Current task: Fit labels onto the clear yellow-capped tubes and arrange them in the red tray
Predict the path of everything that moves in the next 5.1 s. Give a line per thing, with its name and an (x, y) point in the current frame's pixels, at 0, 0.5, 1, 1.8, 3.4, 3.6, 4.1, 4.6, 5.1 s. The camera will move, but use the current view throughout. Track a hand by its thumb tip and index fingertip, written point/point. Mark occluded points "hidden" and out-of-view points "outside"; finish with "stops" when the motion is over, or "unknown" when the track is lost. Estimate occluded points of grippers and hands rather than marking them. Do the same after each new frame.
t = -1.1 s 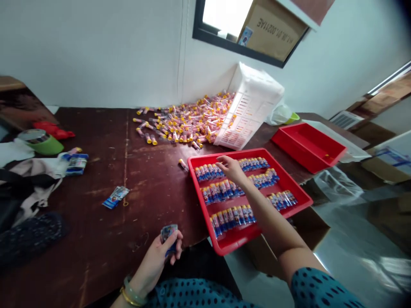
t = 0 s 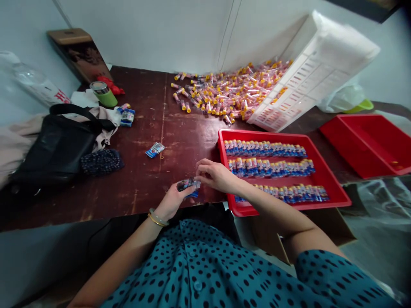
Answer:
stack of blue sleeve labels: (186, 186) (187, 188) (183, 187) (197, 189) hidden (176, 177) (177, 175) (179, 181) (182, 183)
clear yellow-capped tube: (202, 176) (205, 177) (210, 168) (207, 190) hidden hidden hidden hidden hidden
clear yellow-capped tube: hidden hidden hidden hidden hidden hidden (188, 164) (204, 165) (200, 176)
clear yellow-capped tube: hidden hidden hidden hidden hidden hidden (192, 174) (215, 169) (210, 173)
left hand: (198, 186)/(197, 183) (199, 188)/(198, 190) (199, 192)/(191, 190) (210, 188)/(211, 189) unknown
right hand: (195, 179)/(198, 180) (201, 180)/(203, 181) (220, 160)/(217, 157) (211, 190)/(210, 183) (217, 115)/(219, 113) (213, 116)/(210, 116) (191, 183)/(187, 183) (212, 176)/(208, 171) (208, 179)/(205, 179)

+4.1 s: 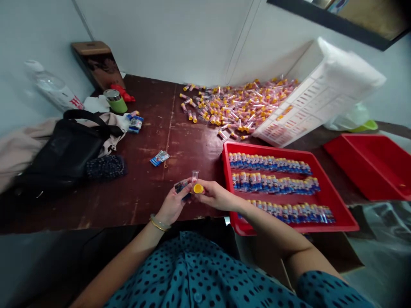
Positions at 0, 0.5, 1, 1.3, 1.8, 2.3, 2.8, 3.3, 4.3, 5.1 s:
stack of blue sleeve labels: (182, 187) (183, 194) (186, 196) (189, 199) (185, 200) (187, 200) (197, 202) (206, 203) (211, 205) (201, 197)
clear yellow-capped tube: (195, 178) (210, 179) (205, 191) (203, 198) (219, 180) (214, 192) (208, 205) (215, 210) (295, 180) hidden
clear yellow-capped tube: (198, 188) (221, 184) (216, 188) (209, 195) (240, 173) (232, 179) (223, 199) (230, 202) (305, 174) (217, 192)
left hand: (192, 185)/(194, 181) (193, 191)/(195, 193) (203, 199)/(195, 198) (204, 201)/(200, 198) (201, 205)/(195, 204) (204, 207)/(196, 205) (210, 204)/(212, 207) (219, 206)/(220, 207) (223, 205)/(220, 206) (217, 201)/(213, 200)
right hand: (197, 198)/(193, 197) (217, 191)/(214, 185) (213, 194)/(210, 194) (204, 199)/(206, 200) (228, 179)/(226, 172) (222, 189)/(219, 181) (213, 206)/(212, 197) (219, 208)/(219, 203) (295, 172)/(296, 176) (223, 194)/(222, 193)

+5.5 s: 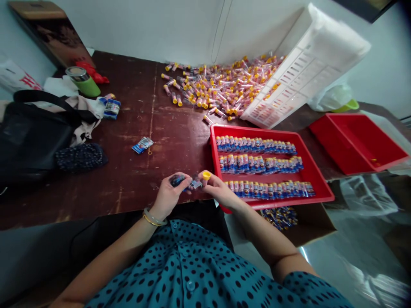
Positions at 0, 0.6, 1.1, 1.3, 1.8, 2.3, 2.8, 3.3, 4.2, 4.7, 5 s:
stack of blue sleeve labels: (179, 181) (179, 182) (182, 182) (188, 184) (190, 183) (193, 185) (193, 185) (186, 186) (155, 163) (162, 173) (166, 181)
clear yellow-capped tube: (205, 177) (215, 165) (210, 169) (207, 174) (202, 184) (204, 185) (279, 157) hidden hidden hidden hidden
clear yellow-capped tube: (208, 121) (208, 121) (208, 121) (208, 121) (208, 121) (208, 121) (208, 121) (208, 121) (195, 116) (184, 164) (191, 163)
left hand: (193, 178)/(192, 181) (196, 187)/(190, 187) (200, 187)/(194, 192) (202, 185)/(199, 187) (202, 183)/(202, 185) (206, 184)/(207, 186) (203, 181)/(203, 182) (196, 182)/(197, 186) (162, 159)/(165, 162) (176, 174)/(174, 170) (180, 182)/(176, 184)
right hand: (198, 187)/(199, 183) (213, 168)/(209, 162) (214, 167)/(213, 157) (212, 171)/(213, 166) (204, 184)/(204, 177) (209, 183)/(208, 178) (278, 149)/(279, 148) (262, 141)/(261, 140) (194, 121)/(192, 115) (174, 166)/(177, 169) (193, 159)/(188, 156)

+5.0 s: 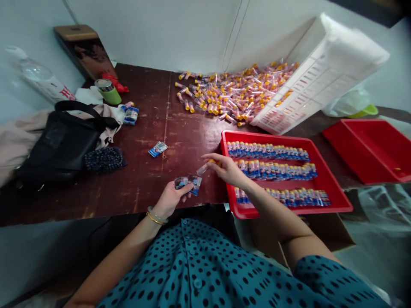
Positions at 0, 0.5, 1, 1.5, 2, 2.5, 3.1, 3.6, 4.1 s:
stack of blue sleeve labels: (182, 183) (185, 185) (186, 189) (191, 190) (202, 190) (204, 187) (206, 187) (207, 188) (209, 191)
clear yellow-capped tube: (205, 167) (217, 167) (219, 167) (214, 183) (212, 195) (213, 193) (215, 193) (216, 193) (291, 166)
clear yellow-capped tube: hidden hidden hidden hidden (225, 197) (228, 193) (232, 190) (234, 190) hidden
left hand: (196, 185)/(192, 187) (201, 190)/(193, 189) (201, 196)/(194, 194) (206, 200)/(200, 196) (213, 194)/(213, 192) (216, 190)/(215, 191) (218, 190)/(218, 191) stops
right hand: (209, 164)/(203, 160) (219, 166)/(216, 167) (224, 162)/(219, 157) (216, 178)/(220, 177) (211, 200)/(213, 189) (216, 193)/(214, 187) (220, 189)/(217, 188) (220, 191)/(219, 190) (290, 161)/(293, 162)

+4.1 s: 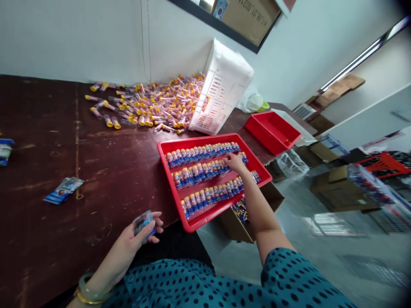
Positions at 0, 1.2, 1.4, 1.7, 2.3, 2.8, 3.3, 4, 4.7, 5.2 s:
stack of blue sleeve labels: (145, 225) (138, 225) (132, 226) (129, 222) (129, 228) (134, 229) (142, 227) (144, 219) (146, 225) (117, 226)
clear yellow-capped tube: hidden (155, 207) (154, 208) (155, 206) (157, 200) (152, 208) (159, 226) (161, 225) (231, 158) hidden
left hand: (157, 221)/(161, 216) (152, 225)/(154, 225) (151, 220)/(152, 223) (146, 219)/(147, 213) (154, 226)/(143, 235) (156, 228)/(149, 234) (158, 224)/(163, 221) (157, 216)/(162, 208) (160, 218)/(165, 214) unknown
right hand: (226, 158)/(228, 159) (146, 214)/(150, 219) (141, 222)/(145, 218) (147, 215)/(152, 217) (159, 188)/(158, 181) (151, 202)/(159, 190) (161, 216)/(164, 214) (162, 221)/(165, 215) (228, 155)/(228, 151) (160, 128)/(161, 128)

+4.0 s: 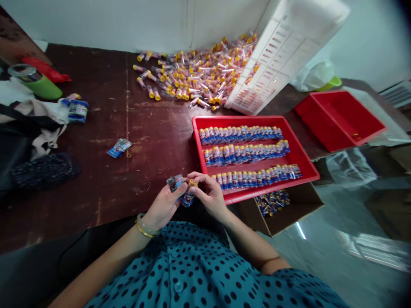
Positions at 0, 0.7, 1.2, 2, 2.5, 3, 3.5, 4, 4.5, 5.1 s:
stack of blue sleeve labels: (175, 183) (177, 189) (154, 183) (117, 175) (134, 182) (140, 190) (146, 190) (149, 188) (158, 188) (165, 187)
clear yellow-capped tube: (189, 192) (267, 143) hidden hidden hidden hidden hidden hidden hidden hidden
clear yellow-capped tube: hidden hidden hidden (161, 114) (157, 176) (173, 165) (166, 171) (178, 166) (174, 181) (176, 192)
clear yellow-capped tube: hidden hidden hidden (166, 111) (164, 173) (192, 158) (188, 161) (199, 160) (192, 174) (196, 187)
right hand: (192, 189)/(193, 185) (266, 139)/(265, 135) (194, 100)/(195, 100) (161, 116)/(156, 115) (149, 178)/(152, 177) (175, 159)/(172, 153) (170, 164)/(173, 157) (183, 157)/(185, 153) (177, 174)/(180, 172) (180, 190)/(180, 186)

